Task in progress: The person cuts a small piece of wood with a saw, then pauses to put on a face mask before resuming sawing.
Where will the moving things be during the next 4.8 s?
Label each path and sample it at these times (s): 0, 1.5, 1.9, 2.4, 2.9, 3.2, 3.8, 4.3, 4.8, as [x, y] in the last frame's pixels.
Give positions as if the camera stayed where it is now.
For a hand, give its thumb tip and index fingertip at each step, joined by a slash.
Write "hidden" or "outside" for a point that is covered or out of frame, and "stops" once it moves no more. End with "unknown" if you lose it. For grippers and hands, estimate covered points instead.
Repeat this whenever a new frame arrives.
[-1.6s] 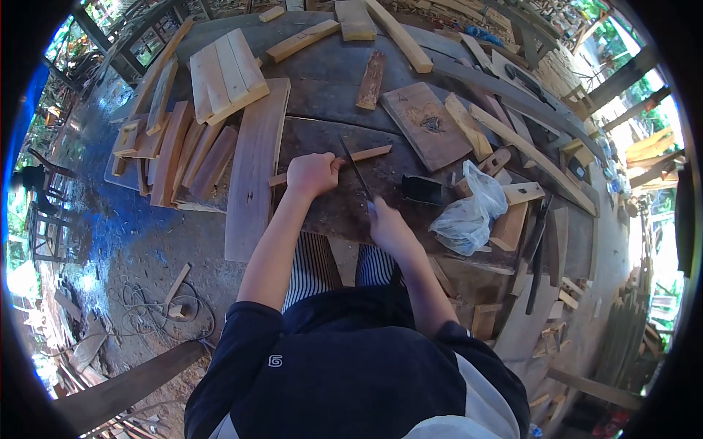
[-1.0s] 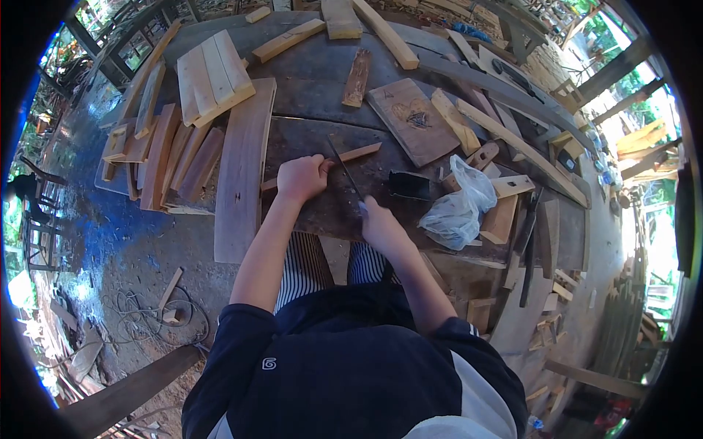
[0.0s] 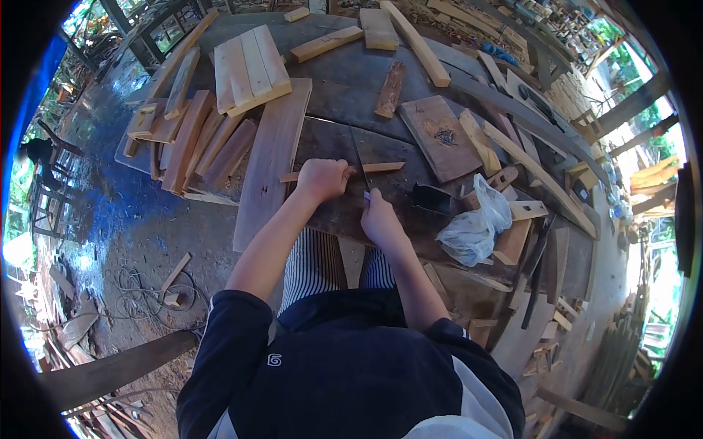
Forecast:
small hand saw: [360, 166] [372, 188] [371, 185] [366, 175] [367, 176] [369, 181] [367, 174] [375, 187] [372, 185]
right hand: [368, 202]/[371, 202] [381, 225]/[385, 225] [380, 221]/[382, 219] [378, 213]/[380, 211] [376, 212]/[379, 213] [380, 215]/[383, 215] [380, 214]/[381, 209] [387, 222]/[389, 221] [383, 222]/[385, 221]

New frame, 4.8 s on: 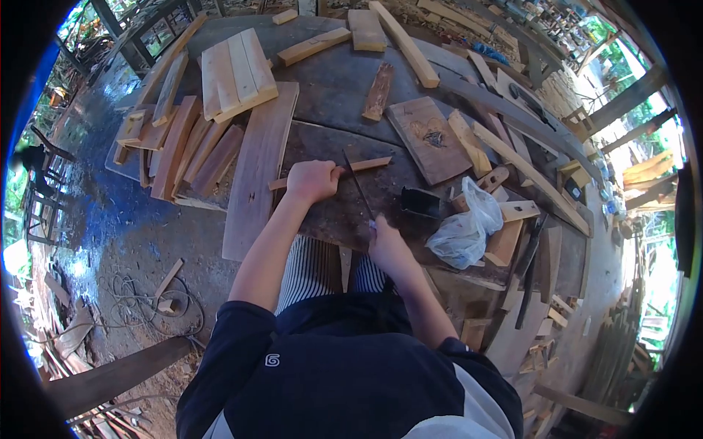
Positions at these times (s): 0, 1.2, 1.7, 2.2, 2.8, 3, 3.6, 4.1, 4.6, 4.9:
small hand saw: [359, 190] [351, 170] [361, 189] [365, 195] [364, 196] [356, 177] [350, 165] [351, 167] [353, 171] [359, 190]
right hand: [372, 227]/[374, 226] [363, 203]/[366, 203] [375, 226]/[377, 225] [378, 232]/[381, 232] [376, 234]/[378, 233] [367, 211]/[369, 211] [360, 199]/[362, 199] [362, 201]/[364, 203] [367, 206]/[367, 205] [370, 229]/[371, 226]

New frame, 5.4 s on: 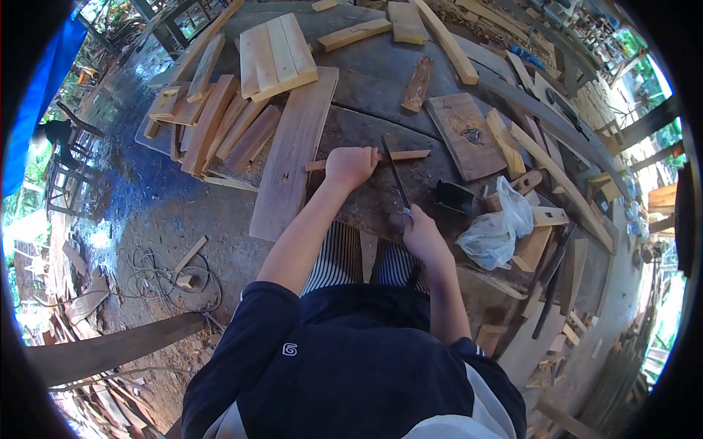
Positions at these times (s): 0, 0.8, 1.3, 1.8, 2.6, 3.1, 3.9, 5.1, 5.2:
small hand saw: [397, 178] [386, 150] [388, 157] [393, 174] [397, 173] [393, 164] [393, 161] [389, 152] [389, 153]
right hand: [406, 212]/[406, 209] [397, 187]/[399, 185] [398, 195]/[399, 193] [399, 208]/[401, 207] [406, 212]/[408, 214] [400, 203]/[402, 205] [403, 200]/[405, 200] [397, 189]/[400, 192] [398, 190]/[400, 193]

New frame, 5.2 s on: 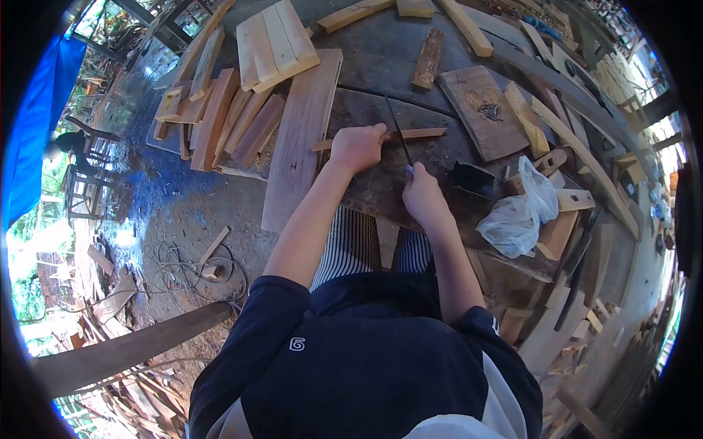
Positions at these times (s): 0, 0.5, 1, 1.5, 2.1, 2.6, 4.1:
small hand saw: [400, 135] [402, 136] [401, 135] [405, 146] [407, 142] [416, 166] [402, 126]
left hand: [381, 138]/[378, 137] [384, 139]/[377, 139] [385, 139]/[377, 138] [385, 139]/[377, 138] [385, 136]/[377, 135] [384, 133]/[377, 134] [387, 118]/[375, 133]
right hand: [411, 175]/[414, 177] [411, 173]/[414, 175] [412, 175]/[415, 174] [416, 185]/[418, 185] [419, 182]/[420, 184] [426, 204]/[429, 207] [413, 167]/[417, 170]

